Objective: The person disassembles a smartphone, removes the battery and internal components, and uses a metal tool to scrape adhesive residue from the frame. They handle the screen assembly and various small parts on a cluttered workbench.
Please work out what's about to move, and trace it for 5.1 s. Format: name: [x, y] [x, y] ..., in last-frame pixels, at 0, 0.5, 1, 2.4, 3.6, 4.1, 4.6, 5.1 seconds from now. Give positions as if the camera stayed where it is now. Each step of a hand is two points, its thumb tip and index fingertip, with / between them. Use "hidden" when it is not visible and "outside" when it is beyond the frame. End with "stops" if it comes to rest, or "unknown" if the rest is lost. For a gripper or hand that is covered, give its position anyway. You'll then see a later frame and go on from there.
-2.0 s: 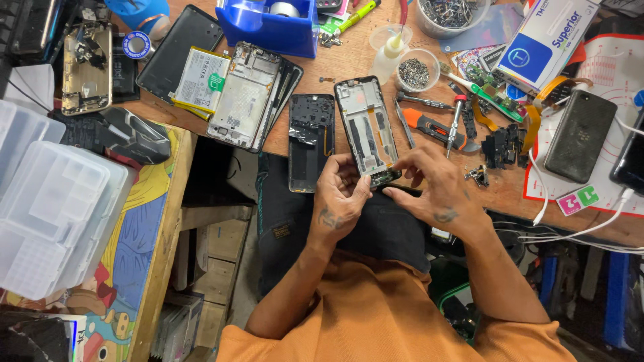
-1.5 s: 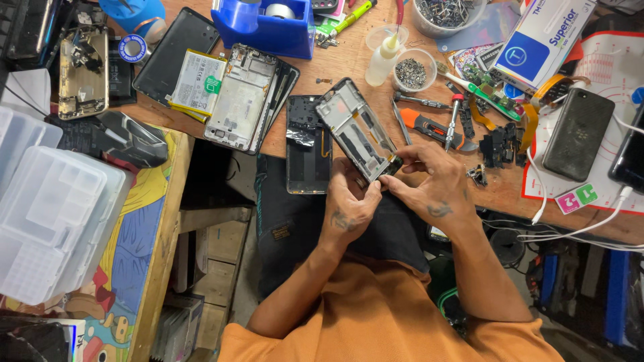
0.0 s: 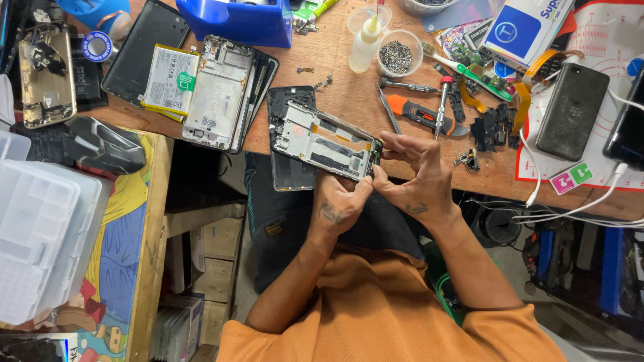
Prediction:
smartphone mid-frame: [327, 141] [322, 136] [338, 133] [334, 127] [356, 127] [360, 131] [351, 132] [339, 128]
small green circuit board: [373, 157] [370, 156] [380, 157] [375, 164] hidden [392, 168] [402, 161] [398, 163]
orange flex ribbon cable: [337, 136] [334, 133] [347, 131] [345, 128] [364, 132] [369, 137] [361, 137] [349, 133]
left hand: [371, 178]/[372, 170] [356, 171]/[350, 146] [364, 161]/[363, 144] [365, 168]/[362, 164] [365, 171]/[374, 168] [363, 171]/[374, 164] [361, 169]/[368, 163] [349, 161]/[358, 153]
right hand: [373, 167]/[402, 137] [385, 167]/[406, 136] [383, 175]/[388, 138] [376, 178]/[381, 146] [374, 187]/[382, 180] [394, 165]/[395, 160] [418, 142]/[395, 140] [395, 168]/[407, 146]

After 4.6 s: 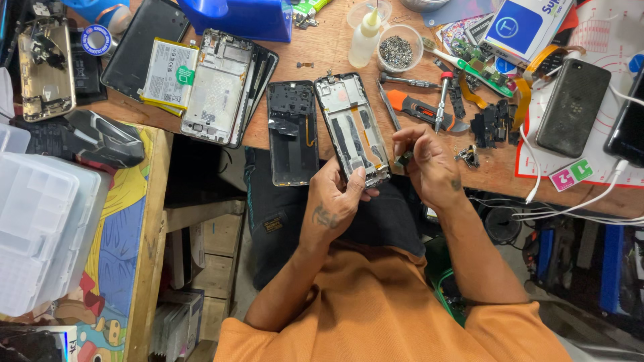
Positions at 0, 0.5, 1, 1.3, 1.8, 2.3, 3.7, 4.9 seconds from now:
smartphone mid-frame: [352, 130] [340, 126] [343, 126] [344, 127] [344, 126] [335, 123] [357, 124] [364, 146]
small green circuit board: [404, 159] [399, 161] [403, 162] [402, 164] [404, 161] [412, 148] [476, 68] [476, 68]
orange flex ribbon cable: [362, 135] [350, 131] [353, 131] [354, 133] [355, 131] [346, 127] [367, 131] [374, 150]
left hand: [362, 167]/[369, 161] [350, 159]/[359, 151] [352, 157]/[362, 153] [351, 156]/[360, 149] [352, 157]/[360, 150] [344, 159]/[354, 153] [359, 163]/[365, 154] [366, 143]/[368, 151]
right hand: [420, 140]/[397, 139] [396, 166]/[409, 144] [405, 165]/[426, 133] [407, 167]/[429, 125] [407, 170]/[427, 136] [410, 153]/[428, 143] [410, 144]/[415, 134] [382, 150]/[385, 147]

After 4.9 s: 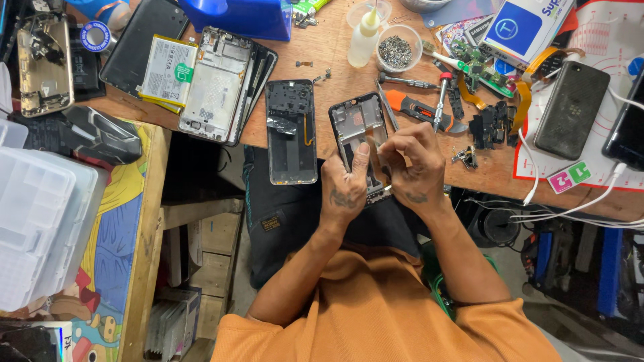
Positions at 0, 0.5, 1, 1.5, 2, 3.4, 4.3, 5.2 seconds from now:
orange flex ribbon cable: [373, 151] [369, 143] [372, 149] [376, 151] [370, 148] [376, 162] [389, 169] [398, 187]
left hand: [365, 144]/[367, 152] [359, 139]/[361, 146] [356, 138]/[364, 145] [365, 141]/[367, 145] [360, 145]/[359, 148] [362, 147]/[367, 148] [365, 146]/[369, 143] [368, 144]/[368, 134]
right hand: [381, 151]/[384, 147] [374, 160]/[380, 156] [391, 163]/[395, 155] [390, 169]/[395, 167] [373, 181]/[378, 177] [387, 140]/[389, 138] [416, 165]/[418, 163] [419, 191]/[424, 190]

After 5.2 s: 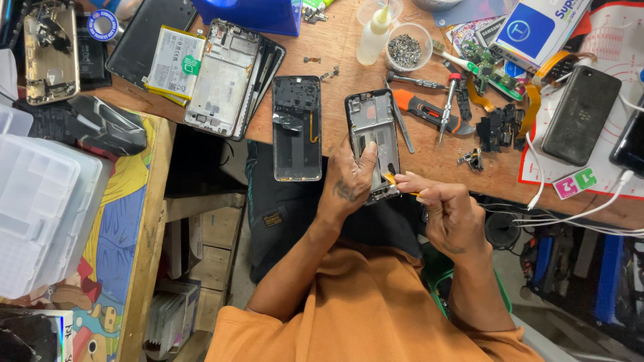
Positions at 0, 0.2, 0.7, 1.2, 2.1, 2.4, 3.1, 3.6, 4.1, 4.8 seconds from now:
orange flex ribbon cable: [404, 188] [402, 186] [395, 179] [398, 166] [406, 184] [414, 184] [451, 130] stops
left hand: [373, 142]/[373, 131] [373, 142]/[372, 132] [370, 140]/[367, 127] [369, 142]/[369, 137] [370, 141]/[368, 133] [369, 141]/[367, 129] [365, 147]/[372, 141] [373, 150]/[365, 129] [391, 178]/[358, 126] [391, 174]/[353, 130]
right hand: [424, 191]/[429, 190] [429, 190]/[434, 187] [434, 193]/[446, 189] [419, 168]/[432, 152] [393, 182]/[397, 171] [414, 181]/[412, 169] [503, 106]/[504, 95] [370, 210]/[389, 166] [392, 210]/[387, 171] [407, 193]/[408, 164]

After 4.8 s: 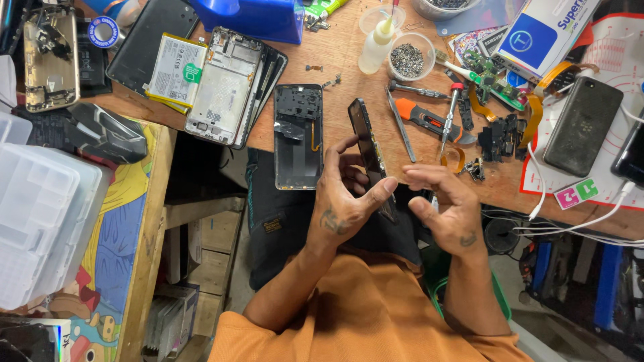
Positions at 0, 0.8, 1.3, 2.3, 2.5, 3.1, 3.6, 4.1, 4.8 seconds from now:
smartphone mid-frame: [372, 157] [385, 156] [385, 158] [359, 156] [360, 154] [354, 131] [347, 128] stops
metal tweezers: [401, 126] hidden hidden [399, 124] [396, 123] [439, 151] [423, 181] [418, 203] [411, 203]
left hand: [395, 184]/[356, 138] [394, 171]/[357, 133] [358, 172]/[352, 137] [364, 167]/[356, 149] [369, 175]/[346, 144] [365, 153]/[341, 128] [363, 155]/[335, 123] [362, 155]/[332, 117] [357, 155]/[319, 107]
right hand: [411, 203]/[411, 173] [400, 194]/[398, 166] [406, 182]/[409, 144] [410, 155]/[418, 141] [402, 146]/[409, 129] [444, 158]/[454, 154] [414, 177]/[415, 169] [397, 183]/[415, 189] [392, 179]/[406, 190]

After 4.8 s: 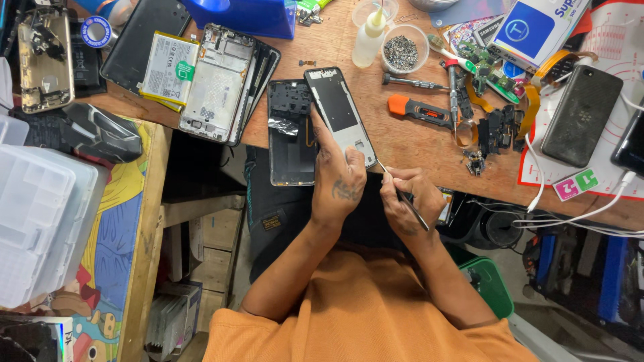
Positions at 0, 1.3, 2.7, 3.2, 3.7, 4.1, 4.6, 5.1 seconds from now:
smartphone mid-frame: [340, 120] [336, 116] [336, 122] [335, 121] [339, 128] [350, 149] stops
metal tweezers: [404, 196] [401, 189] [384, 153] [386, 159] [383, 157] [397, 171] [399, 174] [393, 162]
left hand: [349, 150]/[310, 102] [347, 151]/[299, 103] [345, 151]/[302, 99] [344, 152]/[302, 101] [348, 159]/[307, 107] [351, 144]/[317, 106] [350, 144]/[320, 111] [351, 147]/[323, 113]
right hand: [385, 173]/[398, 184] [382, 168]/[398, 177] [368, 134]/[380, 145] [371, 140]/[384, 149] [368, 144]/[378, 142] [385, 156]/[391, 154] [388, 158]/[394, 162] [381, 146]/[386, 149]

